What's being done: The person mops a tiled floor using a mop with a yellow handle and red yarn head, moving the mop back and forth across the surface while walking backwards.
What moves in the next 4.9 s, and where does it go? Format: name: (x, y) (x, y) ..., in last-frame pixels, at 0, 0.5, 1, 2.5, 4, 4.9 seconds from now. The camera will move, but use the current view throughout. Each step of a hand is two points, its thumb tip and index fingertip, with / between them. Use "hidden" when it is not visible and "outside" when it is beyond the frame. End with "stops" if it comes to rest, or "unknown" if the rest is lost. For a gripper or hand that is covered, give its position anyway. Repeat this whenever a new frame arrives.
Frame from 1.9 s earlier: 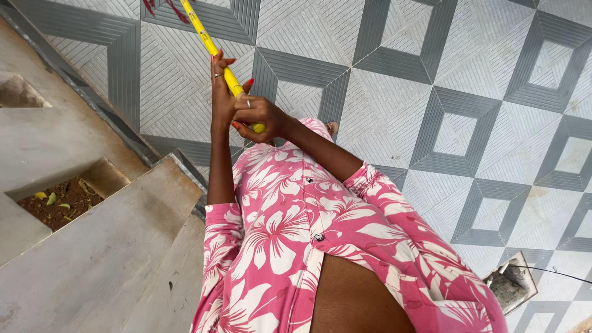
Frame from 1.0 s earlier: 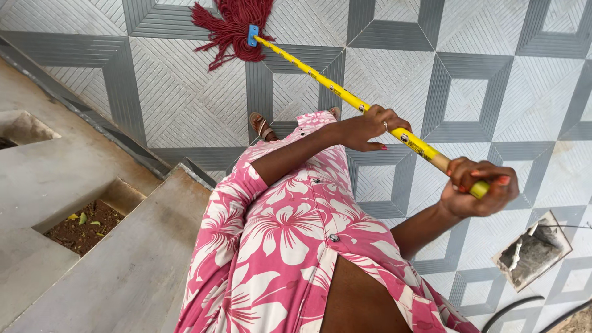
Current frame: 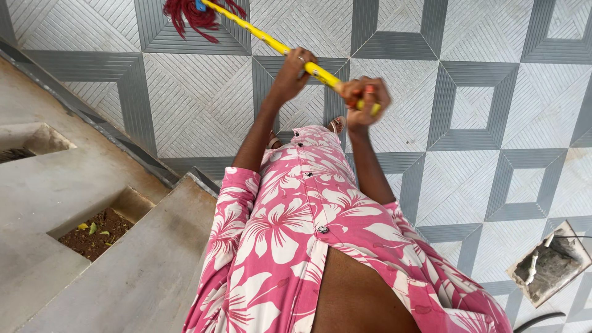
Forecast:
yellow-handled mop with red yarn head: (272, 43) (240, 45) (331, 93) (329, 64) (241, 30) (331, 71)
left hand: (311, 74)/(315, 62) (275, 68)/(273, 62) (386, 126)/(400, 117) (371, 113)/(392, 79) (288, 80)/(277, 42) (410, 114)/(423, 100)
right hand: (370, 89)/(360, 90) (303, 95)/(295, 97) (534, 165)/(509, 159) (497, 123)/(477, 123) (296, 92)/(295, 95) (573, 147)/(543, 136)

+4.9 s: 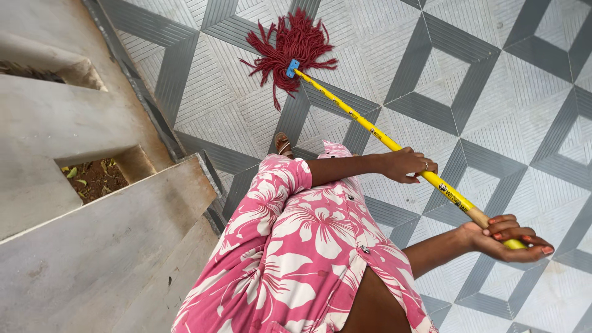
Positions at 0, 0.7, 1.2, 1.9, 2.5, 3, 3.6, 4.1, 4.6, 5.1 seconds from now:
yellow-handled mop with red yarn head: (365, 123) (265, 66) (329, 88) (397, 153) (385, 136) (316, 68) (387, 135) (383, 150) (375, 126) (357, 154)
left hand: (417, 184)/(432, 176) (285, 114)/(280, 90) (350, 151)/(355, 113) (413, 212)/(430, 203) (401, 180)/(418, 171) (315, 121)/(315, 91) (423, 188)/(430, 182) (429, 205)/(427, 196) (419, 158)/(414, 153) (392, 223)/(389, 214)
right hand: (549, 253)/(525, 237) (282, 145)/(290, 147) (378, 169)/(373, 175) (518, 297)/(500, 286) (506, 252)/(485, 233) (310, 138)/(310, 139) (517, 239)/(498, 234) (533, 263)/(520, 251) (507, 200)/(499, 194) (470, 277)/(453, 266)

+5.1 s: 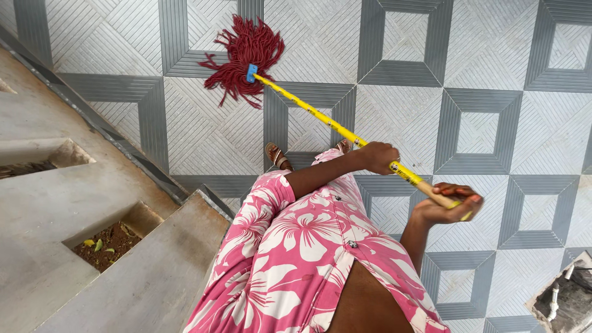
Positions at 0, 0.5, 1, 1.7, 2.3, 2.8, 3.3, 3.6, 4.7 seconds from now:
yellow-handled mop with red yarn head: (331, 123) (253, 84) (264, 68) (343, 114) (275, 57) (344, 88) (361, 91) (308, 70) (351, 91)
left hand: (393, 172)/(388, 165) (303, 131)/(297, 118) (313, 116)/(307, 93) (390, 187)/(392, 176) (285, 103)/(286, 79) (393, 157)/(406, 122) (444, 138)/(450, 129) (374, 93)/(376, 84) (415, 124)/(423, 101)
right hand: (480, 200)/(462, 195) (300, 160)/(300, 151) (311, 138)/(318, 134) (451, 221)/(442, 221) (279, 128)/(282, 123) (460, 166)/(445, 163) (578, 163)/(548, 152) (452, 98)/(438, 99) (553, 113)/(524, 118)

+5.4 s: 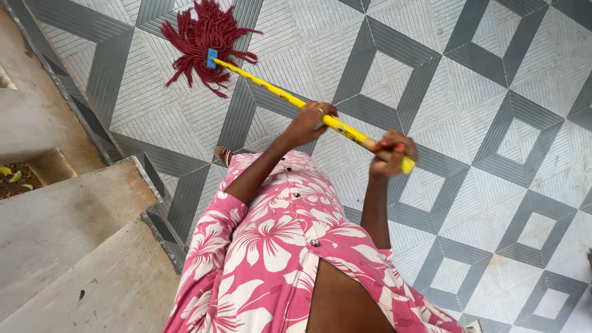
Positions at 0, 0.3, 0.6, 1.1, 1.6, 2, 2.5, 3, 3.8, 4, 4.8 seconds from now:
yellow-handled mop with red yarn head: (290, 99) (230, 80) (217, 83) (296, 98) (297, 108) (232, 80) (199, 80) (294, 126) (336, 150) (332, 141) (288, 115)
left hand: (328, 127)/(335, 115) (265, 118)/(252, 90) (262, 136)/(240, 99) (350, 138)/(351, 124) (349, 149)/(351, 140) (276, 111)/(274, 109) (248, 106)/(242, 105) (324, 192)/(346, 175) (338, 187)/(357, 187) (337, 170)/(352, 169) (313, 175)/(306, 168)
right hand: (402, 146)/(389, 146) (276, 122)/(275, 118) (260, 141)/(262, 138) (417, 149)/(405, 163) (437, 170)/(419, 177) (294, 136)/(291, 137) (255, 156)/(259, 150) (412, 245)/(403, 238) (404, 267)/(391, 255) (401, 238)/(385, 227) (295, 204)/(303, 197)

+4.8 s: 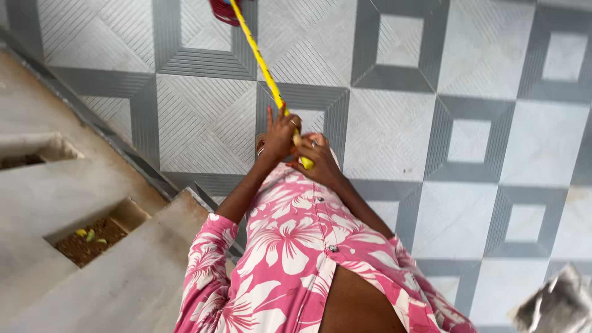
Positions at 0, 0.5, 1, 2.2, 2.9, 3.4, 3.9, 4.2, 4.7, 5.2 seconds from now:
yellow-handled mop with red yarn head: (265, 70) (269, 94) (260, 63) (249, 97) (241, 99) (246, 100) (188, 136) (165, 127) (155, 176) (195, 140)
left hand: (307, 136)/(299, 129) (314, 139)/(303, 144) (307, 98)/(305, 103) (300, 140)/(287, 144) (299, 133)/(290, 140) (321, 120)/(315, 117) (261, 128)/(256, 135) (221, 133)/(216, 142) (208, 175)/(202, 189) (215, 161)/(208, 172)
right hand: (288, 165)/(295, 156) (294, 183)/(308, 179) (289, 125)/(301, 129) (274, 182)/(282, 179) (273, 175)/(283, 175) (298, 159)/(305, 153) (248, 184)/(259, 174) (207, 189)/(215, 185) (191, 258)/(198, 250) (171, 230)/(183, 226)

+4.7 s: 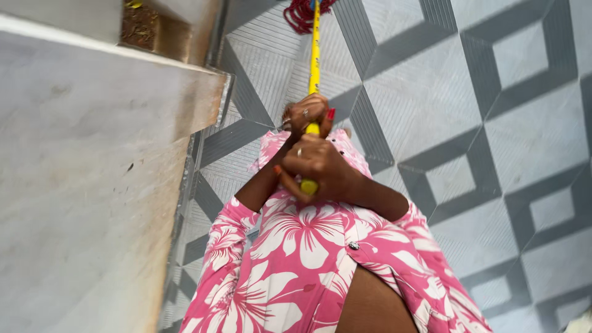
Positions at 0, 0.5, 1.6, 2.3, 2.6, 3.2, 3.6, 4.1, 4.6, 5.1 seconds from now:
yellow-handled mop with red yarn head: (314, 74) (363, 76) (456, 74) (453, 78) (448, 97) (465, 71) (461, 45) (433, 71) (464, 53) (467, 105)
left hand: (338, 114)/(320, 119) (345, 105)/(329, 108) (423, 111)/(414, 106) (429, 115)/(419, 111) (418, 137)/(407, 135) (446, 104)/(429, 106) (443, 78)/(425, 79) (425, 115)/(408, 110) (464, 104)/(451, 100) (468, 205)/(467, 191)
right hand: (285, 174)/(301, 176) (279, 132)/(292, 138) (388, 117)/(391, 126) (399, 127)/(402, 135) (391, 154)/(393, 164) (402, 120)/(405, 132) (392, 96)/(395, 107) (377, 127)/(379, 138) (428, 114)/(427, 113) (486, 246)/(465, 242)

